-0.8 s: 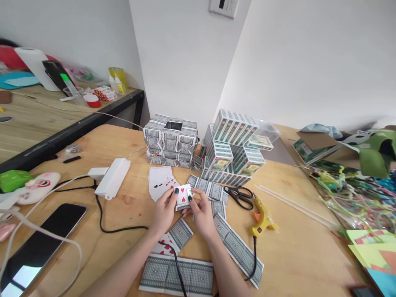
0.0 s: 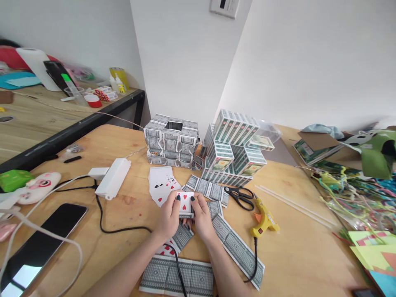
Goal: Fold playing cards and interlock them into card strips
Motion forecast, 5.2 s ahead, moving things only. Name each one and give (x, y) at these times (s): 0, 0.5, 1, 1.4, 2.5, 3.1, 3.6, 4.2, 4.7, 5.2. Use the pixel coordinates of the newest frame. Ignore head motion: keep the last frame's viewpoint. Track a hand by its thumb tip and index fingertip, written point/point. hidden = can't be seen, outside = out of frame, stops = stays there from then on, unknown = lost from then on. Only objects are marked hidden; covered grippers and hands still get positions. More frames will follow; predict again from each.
left hand: (179, 200)/(184, 197) (178, 201)/(183, 197) (180, 203)/(185, 203) (182, 205)/(186, 205) (183, 199)/(186, 196) (184, 201)/(186, 200) (183, 198)/(185, 201) (183, 199)/(186, 201) (183, 199)/(185, 204) (182, 200)/(183, 204)
right hand: (191, 198)/(190, 199) (191, 199)/(189, 199) (191, 201)/(191, 201) (194, 198)/(186, 202) (191, 200)/(189, 201) (187, 206)/(183, 206) (186, 205)/(181, 210) (185, 204)/(179, 206) (185, 205)/(179, 209) (186, 203)/(180, 213)

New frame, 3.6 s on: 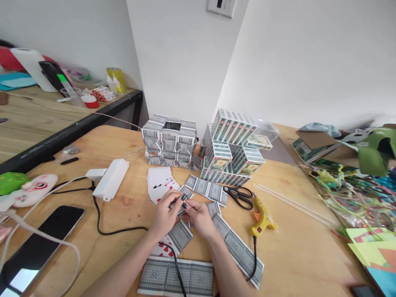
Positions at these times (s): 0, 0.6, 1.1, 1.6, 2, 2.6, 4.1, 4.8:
right hand: (185, 205)/(180, 210) (184, 204)/(177, 206) (184, 205)/(178, 209) (184, 203)/(178, 213) (184, 204)/(180, 215) (183, 209)/(174, 211) (191, 201)/(189, 205) (188, 199)/(190, 203)

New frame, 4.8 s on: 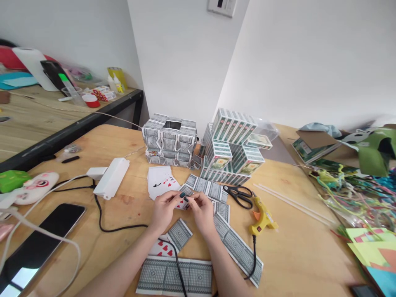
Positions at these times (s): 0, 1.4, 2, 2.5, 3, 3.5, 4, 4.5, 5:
folded playing card pair: (184, 200) (185, 197) (186, 198) (186, 200) (196, 196) (197, 191) (194, 195) (193, 198) (190, 199)
left hand: (182, 196)/(183, 198) (179, 195)/(182, 185) (178, 193)/(180, 188) (180, 196)/(185, 190) (171, 189)/(170, 184) (185, 201)/(184, 196) (187, 206)/(186, 208) (188, 210)/(191, 188) (186, 209)/(190, 190)
right hand: (188, 198)/(190, 202) (192, 196)/(189, 197) (194, 195)/(190, 197) (192, 198)/(188, 197) (204, 190)/(195, 188) (207, 190)/(201, 183) (200, 194)/(197, 185) (196, 194)/(196, 186) (192, 198)/(195, 188)

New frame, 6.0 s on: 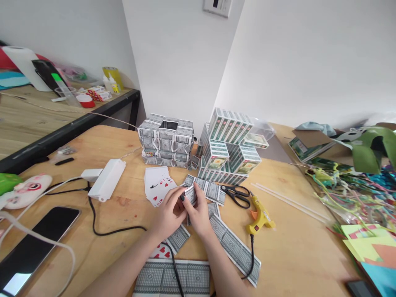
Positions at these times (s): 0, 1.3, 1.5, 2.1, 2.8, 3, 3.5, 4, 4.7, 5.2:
left hand: (183, 205)/(186, 188) (180, 196)/(183, 185) (180, 194)/(183, 186) (183, 201)/(189, 192) (182, 203)/(183, 182) (181, 202)/(184, 184) (177, 201)/(184, 186) (177, 202)/(185, 188) (179, 201)/(183, 186) (181, 204)/(188, 189)
right hand: (185, 199)/(193, 183) (182, 203)/(192, 188) (183, 205)/(192, 189) (182, 206)/(192, 186) (195, 201)/(195, 183) (193, 197)/(192, 185) (190, 196)/(187, 191) (189, 196)/(187, 196) (187, 199)/(188, 193) (189, 200)/(190, 198)

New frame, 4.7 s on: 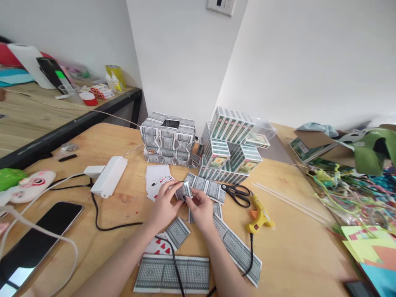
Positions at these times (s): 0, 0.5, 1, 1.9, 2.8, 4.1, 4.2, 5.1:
folded playing card pair: (184, 191) (185, 194) (180, 201) (180, 199) (181, 198) (190, 190) (190, 190) hidden
red heart playing cards: (162, 183) (162, 183) (162, 183) (162, 183) (162, 183) (169, 183) (169, 183) (185, 189)
black suit playing cards: (158, 181) (158, 181) (158, 181) (158, 181) (158, 181) (161, 179) (161, 179) (185, 182)
left hand: (179, 199)/(184, 184) (181, 202)/(188, 187) (178, 192)/(177, 198) (179, 191)/(178, 199) (175, 189)/(173, 201) (169, 196)/(170, 179) (168, 197)/(169, 177) (184, 198)/(183, 185)
right hand: (188, 197)/(188, 191) (190, 198)/(190, 196) (183, 201)/(186, 201) (182, 199)/(186, 201) (183, 200)/(186, 200) (195, 193)/(205, 181) (196, 193)/(205, 182) (193, 191)/(194, 189)

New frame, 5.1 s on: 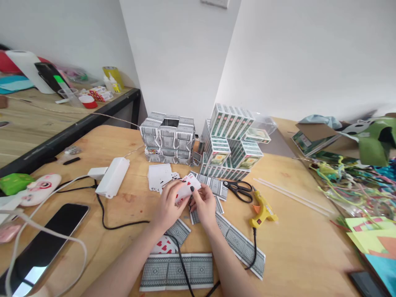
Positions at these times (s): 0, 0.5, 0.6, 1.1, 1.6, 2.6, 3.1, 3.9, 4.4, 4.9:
black suit playing cards: (187, 180) (189, 178) (189, 179) (182, 180) (173, 182) (171, 184) (163, 183) stops
left hand: (186, 196)/(184, 183) (178, 189)/(179, 181) (177, 189)/(179, 184) (172, 185)/(174, 181) (164, 183)/(168, 178) (177, 188)/(178, 184) (178, 187)/(177, 179) (184, 194)/(186, 190) (178, 189)/(179, 180) (177, 186)/(178, 181)
right hand: (195, 189)/(196, 187) (203, 186)/(200, 187) (203, 186)/(201, 187) (202, 186)/(200, 189) (198, 188)/(197, 188) (191, 192)/(196, 185) (193, 190)/(192, 197) (196, 189)/(193, 191) (190, 193)/(191, 194) (192, 192)/(191, 194)

